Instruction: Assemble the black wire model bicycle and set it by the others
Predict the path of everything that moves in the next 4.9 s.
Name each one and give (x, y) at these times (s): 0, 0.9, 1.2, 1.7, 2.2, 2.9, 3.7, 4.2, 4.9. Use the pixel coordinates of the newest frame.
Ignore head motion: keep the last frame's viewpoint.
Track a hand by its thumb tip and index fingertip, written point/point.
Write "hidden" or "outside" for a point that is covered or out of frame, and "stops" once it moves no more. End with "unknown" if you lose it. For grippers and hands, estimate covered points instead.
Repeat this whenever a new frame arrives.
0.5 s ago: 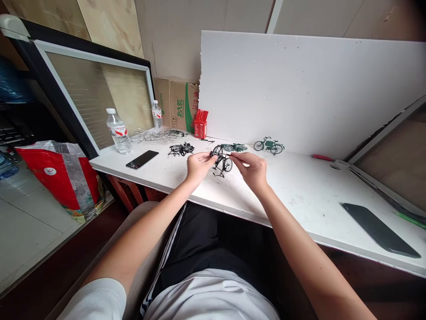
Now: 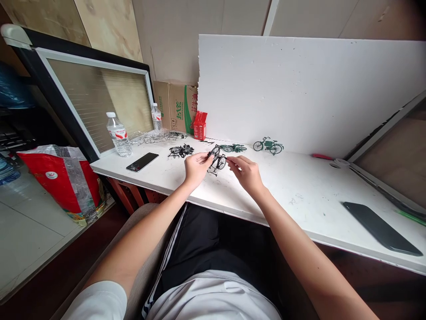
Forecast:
black wire model bicycle: (217, 161) (216, 159) (216, 158) (216, 155) (217, 157) (217, 158) (215, 154) (225, 157) (221, 156)
small black screwdriver: (227, 158) (226, 160) (226, 161) (225, 162) (225, 162) (225, 164) (230, 160) (241, 159) (237, 159)
left hand: (216, 156)/(213, 155) (216, 159)/(215, 156) (217, 161)/(217, 157) (216, 161)/(217, 154) (217, 160)/(217, 154) (216, 161)/(217, 154) (212, 156)/(214, 151) (221, 172)/(229, 173) (214, 169)/(214, 173)
right hand: (229, 162)/(225, 161) (228, 163)/(225, 165) (228, 160)/(227, 167) (230, 158)/(224, 168) (227, 163)/(224, 168) (228, 161)/(225, 170) (234, 153)/(233, 170) (230, 160)/(238, 163) (222, 164)/(234, 168)

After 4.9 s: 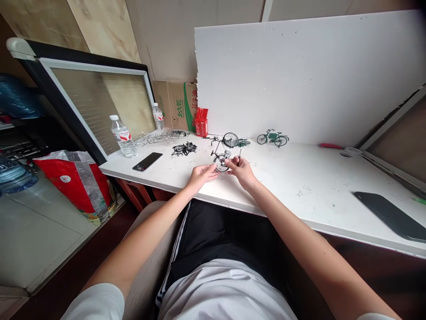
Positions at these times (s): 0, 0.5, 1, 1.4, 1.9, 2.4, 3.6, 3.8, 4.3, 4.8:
black wire model bicycle: (224, 152) (221, 156) (220, 156) (221, 162) (220, 160) (219, 164) (218, 166) stops
small black screwdriver: (240, 154) (236, 157) (238, 156) (236, 160) (229, 158) (228, 159) (226, 161) stops
left hand: (217, 165)/(218, 169) (216, 169)/(216, 169) (215, 168)/(218, 169) (222, 173)/(219, 166) (220, 163)/(218, 160) (219, 163)/(216, 160) (220, 165)/(218, 161) (220, 166)/(219, 161) (220, 167)/(221, 165) (220, 167)/(218, 162)
right hand: (225, 160)/(238, 163) (221, 162)/(234, 167) (223, 159)/(237, 165) (225, 161)/(228, 163) (224, 165)/(224, 165) (223, 165)/(223, 167) (222, 168)/(219, 170) (222, 167)/(219, 171) (223, 169)/(222, 171) (222, 171)/(219, 170)

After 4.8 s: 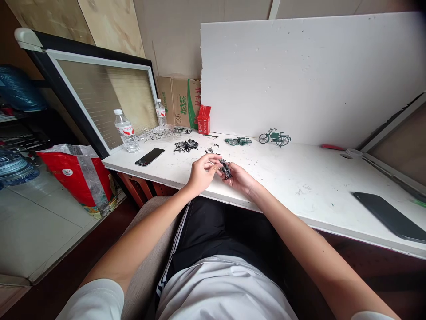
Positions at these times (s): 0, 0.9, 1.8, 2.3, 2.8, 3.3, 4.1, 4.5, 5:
black wire model bicycle: (222, 164) (225, 156) (224, 168) (214, 173) (218, 180) (219, 180) (225, 179) (225, 180) (218, 180)
small black screwdriver: (229, 159) (241, 152) hidden hidden (251, 161) (238, 167) hidden hidden (238, 168)
left hand: (222, 163)/(221, 158) (222, 159)/(219, 158) (209, 150)/(219, 156) (211, 149)/(217, 155) (220, 157)/(219, 164) (220, 160)/(221, 164) (227, 166)/(231, 160) (227, 170)/(229, 157) (216, 164)/(225, 153)
right hand: (224, 167)/(222, 167) (229, 157)/(235, 161) (229, 167)/(227, 169) (238, 153)/(231, 157) (242, 166)/(248, 173) (238, 170)/(245, 171) (227, 158)/(226, 159) (225, 159)/(226, 162) (233, 151)/(233, 161)

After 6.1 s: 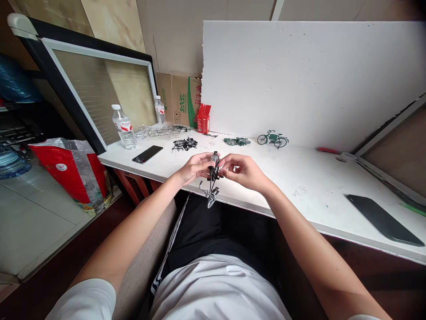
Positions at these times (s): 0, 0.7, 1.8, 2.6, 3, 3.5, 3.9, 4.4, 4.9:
black wire model bicycle: (213, 179) (216, 186) (214, 189) (218, 175) (220, 172) (218, 172) (224, 157) (224, 154) (221, 157)
left hand: (215, 163)/(219, 156) (217, 171)/(222, 162) (221, 164)/(224, 168) (218, 153)/(220, 155) (220, 151)/(221, 156) (219, 151)/(219, 157) (221, 148)/(220, 145) (211, 147)/(217, 157) (218, 157)/(220, 159)
right hand: (220, 171)/(220, 168) (221, 170)/(221, 170) (219, 171)/(220, 171) (224, 156)/(224, 161) (226, 153)/(226, 158) (223, 158)/(221, 159) (224, 155)/(225, 149) (229, 158)/(220, 154) (232, 161)/(219, 152)

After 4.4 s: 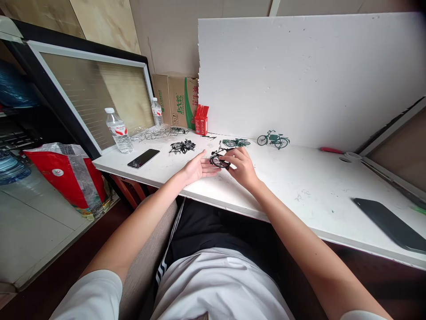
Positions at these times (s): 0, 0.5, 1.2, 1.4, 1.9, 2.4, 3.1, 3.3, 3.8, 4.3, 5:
black wire model bicycle: (221, 158) (219, 161) (215, 150) (217, 153) (220, 149) (220, 152) (218, 154) (218, 154) (215, 155) (216, 152) (211, 151)
left hand: (208, 150)/(215, 161) (216, 161)/(218, 163) (218, 162)/(218, 159) (219, 165)/(218, 155) (222, 169)/(219, 154) (217, 169)/(219, 168) (213, 165)/(220, 163) (212, 166)/(219, 163) (209, 170)/(218, 162) (209, 168)/(219, 158) (219, 166)/(216, 158)
right hand: (227, 162)/(217, 158) (230, 165)/(217, 156) (219, 164)/(219, 156) (221, 160)/(221, 156) (223, 158)/(222, 159) (223, 157)/(223, 161) (219, 161)/(219, 166) (219, 162)/(219, 167) (220, 162)/(221, 168) (218, 167)/(221, 163) (214, 170)/(218, 161)

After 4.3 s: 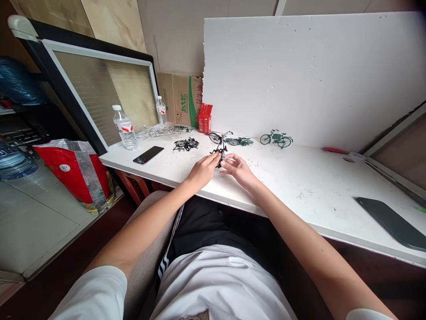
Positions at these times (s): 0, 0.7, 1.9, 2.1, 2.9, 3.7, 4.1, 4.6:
black wire model bicycle: (220, 149) (216, 148) (212, 153) (214, 154) (218, 157) stops
left hand: (213, 165)/(223, 155) (224, 162)/(220, 155) (218, 164)/(215, 161) (219, 165)/(216, 162) (224, 170)/(222, 164) (221, 167)/(220, 163) stops
right hand: (223, 163)/(225, 160) (218, 166)/(222, 157) (250, 170)/(248, 171) (265, 177)/(259, 180) (257, 184)/(254, 187) (241, 166)/(241, 172) (233, 161)/(238, 171) (228, 165)/(227, 171)

